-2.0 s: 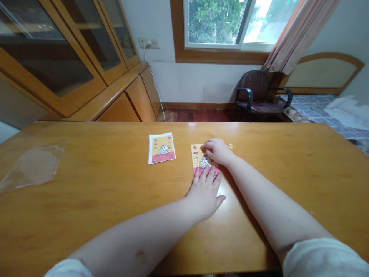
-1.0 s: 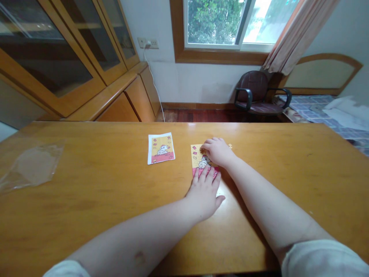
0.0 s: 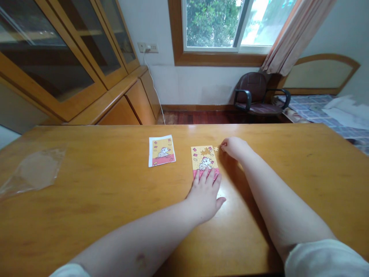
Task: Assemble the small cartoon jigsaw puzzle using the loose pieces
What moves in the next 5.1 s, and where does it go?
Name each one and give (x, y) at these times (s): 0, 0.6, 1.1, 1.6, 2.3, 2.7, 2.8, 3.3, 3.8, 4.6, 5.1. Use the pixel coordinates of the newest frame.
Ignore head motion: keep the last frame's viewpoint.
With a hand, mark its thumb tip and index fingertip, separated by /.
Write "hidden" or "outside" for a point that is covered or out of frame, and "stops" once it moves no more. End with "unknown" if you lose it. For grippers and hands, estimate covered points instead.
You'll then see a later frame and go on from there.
small yellow jigsaw piece: (216, 148) (218, 148) (216, 148) (206, 150) (203, 150) stops
right hand: (221, 148)/(220, 147) (219, 152)/(219, 151) (218, 152)/(216, 151) (208, 151)/(205, 150) (205, 151)/(202, 150) (204, 152)/(202, 151) (204, 152)/(203, 151) (204, 152)/(203, 153) (204, 153)/(203, 154) (230, 150)/(232, 150) (223, 154)/(224, 153)

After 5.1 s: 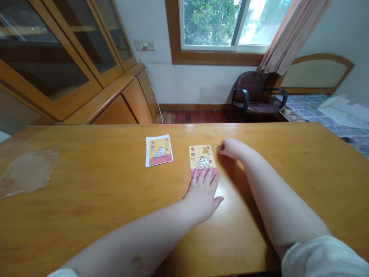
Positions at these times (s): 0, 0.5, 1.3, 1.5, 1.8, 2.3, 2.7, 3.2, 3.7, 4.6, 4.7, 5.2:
small yellow jigsaw piece: (220, 148) (212, 145) (204, 147) (203, 147) (204, 148) (204, 148) (205, 148) (205, 146) (205, 146) (208, 144) (207, 144) (204, 147)
right hand: (221, 154)/(222, 153) (213, 147)/(211, 146) (206, 146)/(203, 146) (205, 146)/(202, 147) (205, 150)/(204, 148) (204, 150)/(203, 150) (206, 149)/(205, 150) (205, 150)/(203, 148) (205, 150)/(204, 148) (211, 146)/(206, 143) (208, 147)/(205, 143) (205, 148)/(202, 149)

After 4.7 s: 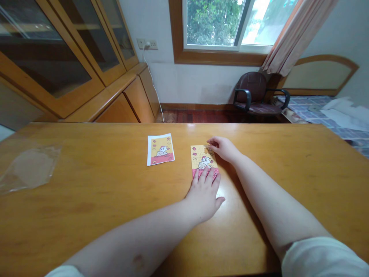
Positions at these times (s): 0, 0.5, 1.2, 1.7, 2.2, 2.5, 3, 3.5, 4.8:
small yellow jigsaw piece: hidden hidden hidden hidden hidden hidden (227, 147) (221, 146) (207, 150)
right hand: (210, 147)/(207, 143) (207, 148)/(203, 148) (208, 150)/(205, 150) (209, 149)/(207, 150) (207, 149)/(206, 150) (207, 149)/(206, 151) (227, 152)/(228, 151) (224, 152)/(222, 152) (209, 151)/(207, 152)

